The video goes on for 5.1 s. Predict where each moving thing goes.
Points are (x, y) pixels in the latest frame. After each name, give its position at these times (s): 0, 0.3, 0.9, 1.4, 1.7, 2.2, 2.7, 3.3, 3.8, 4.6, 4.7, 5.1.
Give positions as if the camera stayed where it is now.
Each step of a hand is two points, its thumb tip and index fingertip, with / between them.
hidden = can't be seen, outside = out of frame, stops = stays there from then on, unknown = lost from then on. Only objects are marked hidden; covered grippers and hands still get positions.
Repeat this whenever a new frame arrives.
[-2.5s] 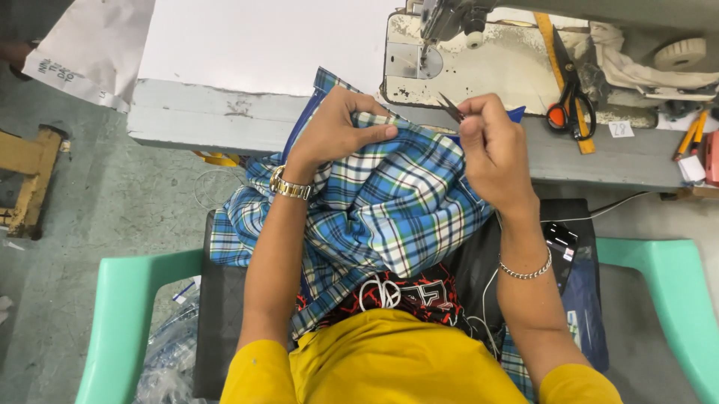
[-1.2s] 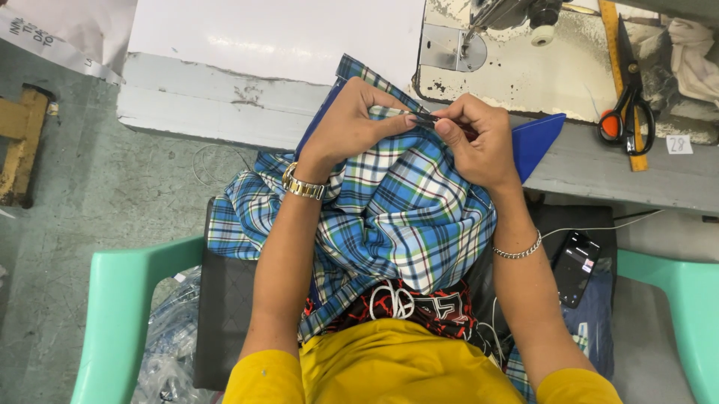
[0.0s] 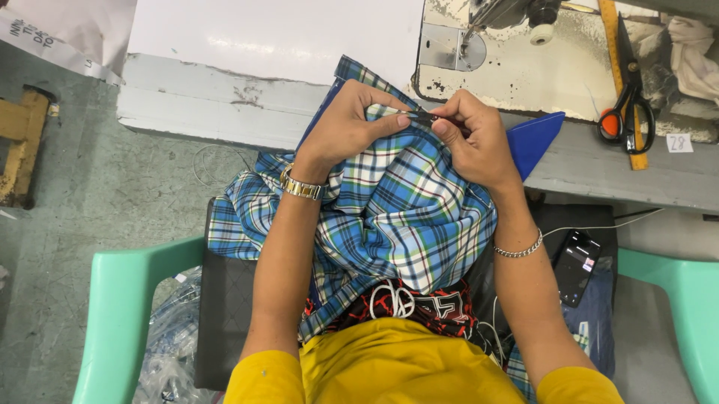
left hand: (407, 117)/(415, 119) (410, 117)/(416, 118) (413, 121)/(417, 124) (415, 124)/(418, 129) (415, 126)/(417, 130) (413, 127)/(415, 130) (414, 128)/(418, 132) (413, 131)/(417, 135) (413, 133)/(415, 136) (420, 134)/(421, 138) stops
right hand: (433, 117)/(432, 116) (435, 117)/(433, 118) (432, 120)/(432, 117) (430, 122)/(431, 120) (428, 124)/(432, 120) (425, 125)/(430, 120) (420, 129)/(427, 120) stops

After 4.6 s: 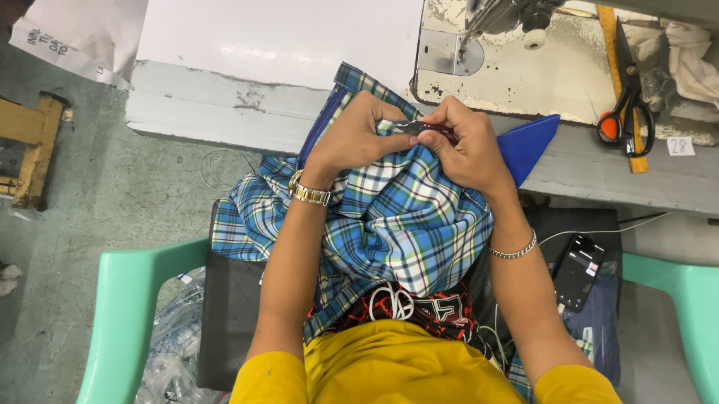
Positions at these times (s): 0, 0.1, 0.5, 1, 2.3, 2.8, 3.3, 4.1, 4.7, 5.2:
left hand: (417, 137)/(418, 141) (416, 138)/(417, 141) (417, 138)/(418, 140) (417, 139)/(418, 143) (425, 136)/(428, 138) (425, 136)/(425, 138) (421, 145)/(419, 138) (402, 145)/(403, 139) stops

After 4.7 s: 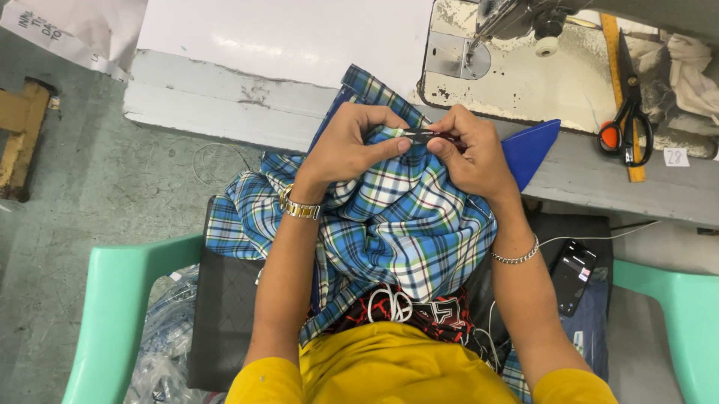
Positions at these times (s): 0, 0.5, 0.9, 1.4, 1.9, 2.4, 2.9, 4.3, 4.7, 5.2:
blue plaid shorts: (377, 215) (377, 214) (377, 214) (379, 218) (379, 217) (378, 217) (378, 218) (376, 221) (375, 245) (371, 209)
red-handled thread snips: (434, 136) (449, 129) (442, 140) (430, 134) (425, 132) (425, 133) (427, 136) (525, 123) (602, 182) (616, 218)
left hand: (411, 143)/(414, 137) (410, 141)/(409, 136) (399, 137)/(404, 137) (405, 137)/(412, 136) (402, 135)/(410, 136) (405, 137)/(408, 139) (408, 139)/(409, 142) (394, 158)/(391, 153) (307, 204)/(305, 182) (384, 351)/(381, 336)
right hand: (426, 141)/(430, 132) (433, 135)/(430, 117) (419, 145)/(426, 142) (420, 138)/(421, 132) (414, 137)/(421, 130) (416, 135)/(422, 130) (415, 137)/(425, 133) (520, 115)/(521, 99) (584, 168)/(612, 148) (481, 241)/(477, 236)

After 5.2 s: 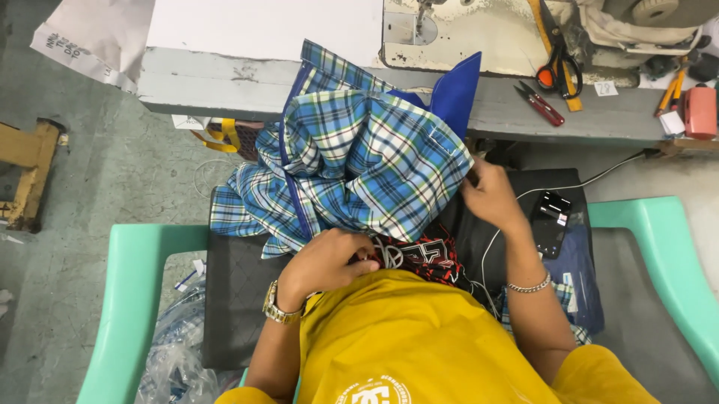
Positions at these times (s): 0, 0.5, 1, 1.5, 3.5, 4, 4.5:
blue plaid shorts: (354, 163) (347, 166) (337, 169) (357, 181) (293, 122) (256, 191) (376, 204)
left hand: (375, 269)/(373, 261) (323, 176)/(327, 175) (436, 157)/(437, 161) (336, 79)/(331, 63) (26, 132)/(76, 123) unknown
right hand: (453, 177)/(449, 172) (409, 196)/(402, 190) (418, 207)/(415, 204) (424, 220)/(425, 222) (557, 7)/(467, 9) (507, 144)/(486, 89) (459, 117)/(477, 81)

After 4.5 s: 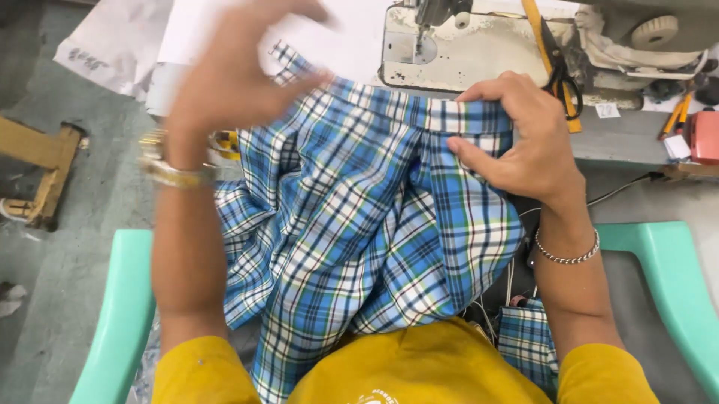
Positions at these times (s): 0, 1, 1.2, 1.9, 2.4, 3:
blue plaid shorts: (365, 219) (342, 231) (341, 248) (320, 243) (325, 209) (327, 211)
left hand: (372, 104)/(372, 45) (357, 296)/(332, 283) (336, 219)/(341, 209) (296, 213)/(292, 188) (320, 267)/(326, 264) (381, 251)/(371, 221)
right hand: (449, 136)/(467, 103) (431, 230)/(425, 185) (441, 266)/(438, 261) (384, 215)/(390, 197) (442, 171)/(430, 155) (432, 258)/(425, 243)

